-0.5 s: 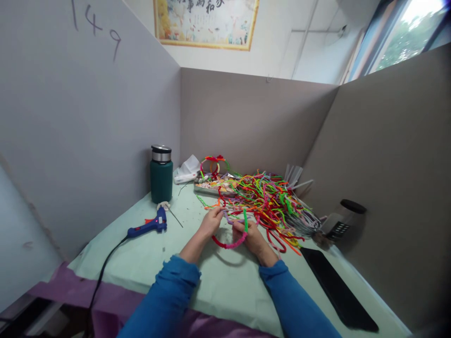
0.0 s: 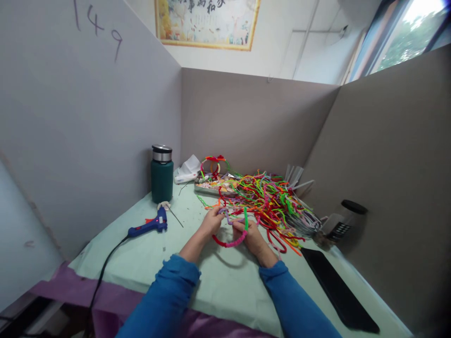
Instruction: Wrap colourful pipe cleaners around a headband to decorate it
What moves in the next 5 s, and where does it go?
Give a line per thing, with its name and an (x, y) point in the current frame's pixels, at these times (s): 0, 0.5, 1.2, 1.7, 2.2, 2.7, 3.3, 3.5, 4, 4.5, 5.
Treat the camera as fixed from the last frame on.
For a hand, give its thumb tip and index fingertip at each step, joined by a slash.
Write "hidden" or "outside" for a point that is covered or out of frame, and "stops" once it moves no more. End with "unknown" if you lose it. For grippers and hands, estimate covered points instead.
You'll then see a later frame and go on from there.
headband wrapped in colourful pipe cleaners: (230, 245) (230, 246) (230, 249) (228, 250) (230, 263) (232, 257) (230, 250) (230, 251) (230, 256) (231, 261) (229, 257)
light purple pipe cleaner: (226, 215) (223, 223) (229, 220) (233, 216) (237, 219) (234, 216) (229, 220) (230, 220) (234, 217) (237, 219) (232, 223)
right hand: (234, 223)/(232, 227) (224, 233)/(223, 238) (231, 226)/(230, 229) (240, 217)/(241, 219) (245, 214)/(248, 221) (235, 220)/(238, 227) (237, 223)/(239, 231) (238, 221)/(241, 229) (244, 215)/(244, 218) (250, 212)/(250, 218) (239, 233)/(241, 237)

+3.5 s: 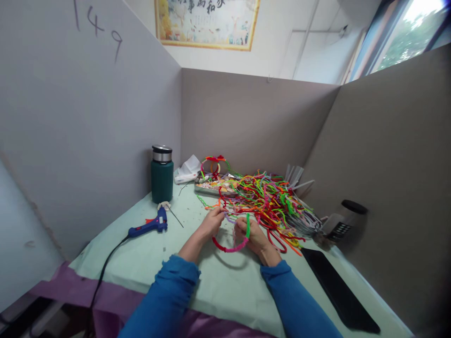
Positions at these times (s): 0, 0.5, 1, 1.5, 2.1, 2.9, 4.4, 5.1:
headband wrapped in colourful pipe cleaners: (230, 251) (230, 256) (231, 261) (229, 257) (231, 268) (230, 263) (234, 251) (228, 249)
light purple pipe cleaner: (230, 220) (235, 217) (238, 219) (233, 223) (242, 219) (241, 214) (231, 217) (225, 208)
left hand: (226, 213)/(228, 214) (228, 216)/(229, 212) (231, 222)/(229, 221) (228, 218)/(227, 217) (234, 226)/(234, 226) (234, 218)/(233, 227) (230, 213)/(230, 218) (229, 210)/(227, 218)
right hand: (239, 221)/(241, 229) (244, 215)/(245, 218) (251, 212)/(251, 218) (239, 233)/(242, 237) (254, 210)/(254, 213) (248, 216)/(243, 210) (233, 220)/(233, 232) (234, 219)/(233, 226)

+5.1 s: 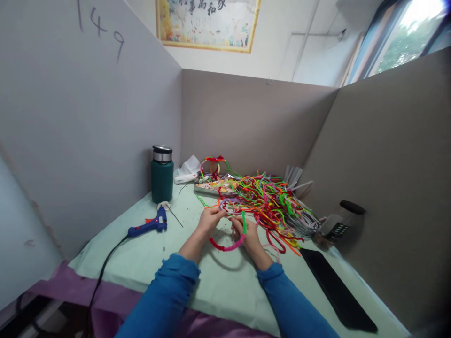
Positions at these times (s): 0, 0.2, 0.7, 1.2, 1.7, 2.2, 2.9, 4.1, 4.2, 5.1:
headband wrapped in colourful pipe cleaners: (228, 249) (227, 259) (231, 268) (231, 250) (230, 254) (227, 255) (227, 271) (230, 256) (230, 256) (227, 266)
light purple pipe cleaner: (224, 207) (232, 215) (238, 219) (231, 215) (232, 216) (230, 215) (235, 225) (233, 218) (233, 219) (236, 220)
left hand: (228, 210)/(226, 218) (235, 219)/(233, 227) (239, 228)/(236, 234) (228, 211)/(228, 215) (230, 218)/(234, 214) (231, 215)/(228, 223) (238, 231)/(233, 237) (230, 220)/(234, 214) (230, 219)/(233, 214) (236, 224)/(233, 235)
right hand: (233, 219)/(232, 226) (237, 217)/(235, 213) (242, 213)/(238, 216) (235, 219)/(237, 223) (234, 220)/(232, 227) (236, 220)/(235, 223) (239, 219)/(235, 218) (236, 223)/(238, 234) (237, 222)/(238, 233) (237, 224)/(233, 217)

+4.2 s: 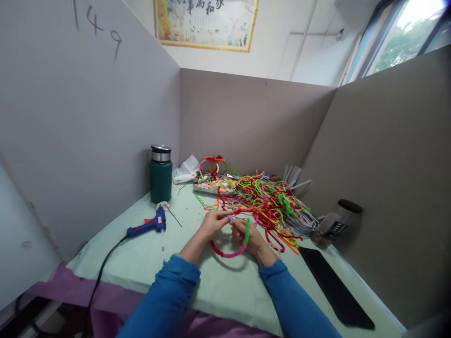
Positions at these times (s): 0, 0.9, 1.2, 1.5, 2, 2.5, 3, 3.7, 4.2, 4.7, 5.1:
headband wrapped in colourful pipe cleaners: (229, 255) (226, 266) (230, 271) (229, 267) (230, 256) (230, 253) (229, 254) (226, 265) (231, 273) (231, 259) (230, 255)
left hand: (229, 219)/(233, 214) (236, 224)/(232, 234) (238, 231)/(233, 236) (234, 227)/(231, 229) (230, 216)/(230, 213) (227, 214)/(228, 218) (230, 219)/(232, 219) (234, 223)/(232, 230) (237, 232)/(233, 233) (232, 219)/(231, 218) (228, 216)/(230, 219)
right hand: (236, 222)/(237, 233) (236, 224)/(232, 217) (239, 216)/(239, 220) (239, 215)/(241, 221) (233, 222)/(236, 226) (231, 225)/(229, 228) (234, 224)/(232, 228) (236, 221)/(234, 219) (238, 217)/(239, 222) (235, 221)/(238, 224) (234, 223)/(235, 225)

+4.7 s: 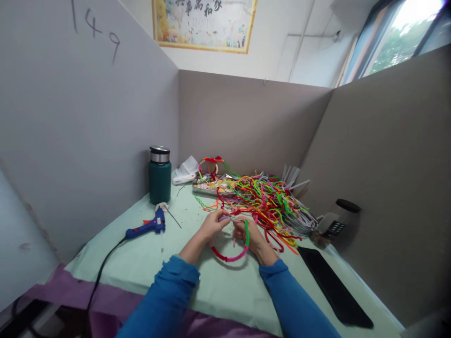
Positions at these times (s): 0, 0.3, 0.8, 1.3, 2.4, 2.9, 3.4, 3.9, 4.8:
left hand: (231, 220)/(230, 219) (227, 217)/(229, 220) (229, 218)/(230, 222) (232, 219)/(232, 228) (230, 218)/(229, 220) (229, 219)/(233, 216) (231, 218)/(230, 225) (231, 221)/(231, 228) (233, 220)/(231, 224)

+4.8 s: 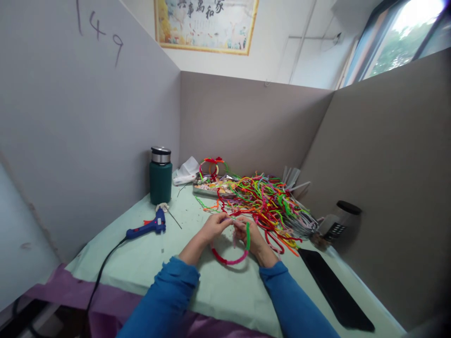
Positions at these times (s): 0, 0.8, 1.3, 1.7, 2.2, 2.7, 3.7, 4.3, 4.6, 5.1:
headband wrapped in colourful pipe cleaners: (230, 263) (228, 259) (225, 255) (222, 271) (224, 274) (229, 266) (228, 260) (229, 262) (227, 263) (228, 269)
light purple pipe cleaner: (230, 220) (228, 220) (227, 217) (227, 219) (227, 221) (227, 223) hidden hidden hidden (217, 229)
right hand: (235, 222)/(236, 226) (234, 223)/(235, 228) (247, 215)/(246, 216) (235, 222)/(234, 221) (234, 222)/(235, 229) (232, 223)/(235, 229) (231, 224)/(234, 223) (234, 219)/(233, 221) (233, 222)/(234, 225) (232, 223)/(233, 228)

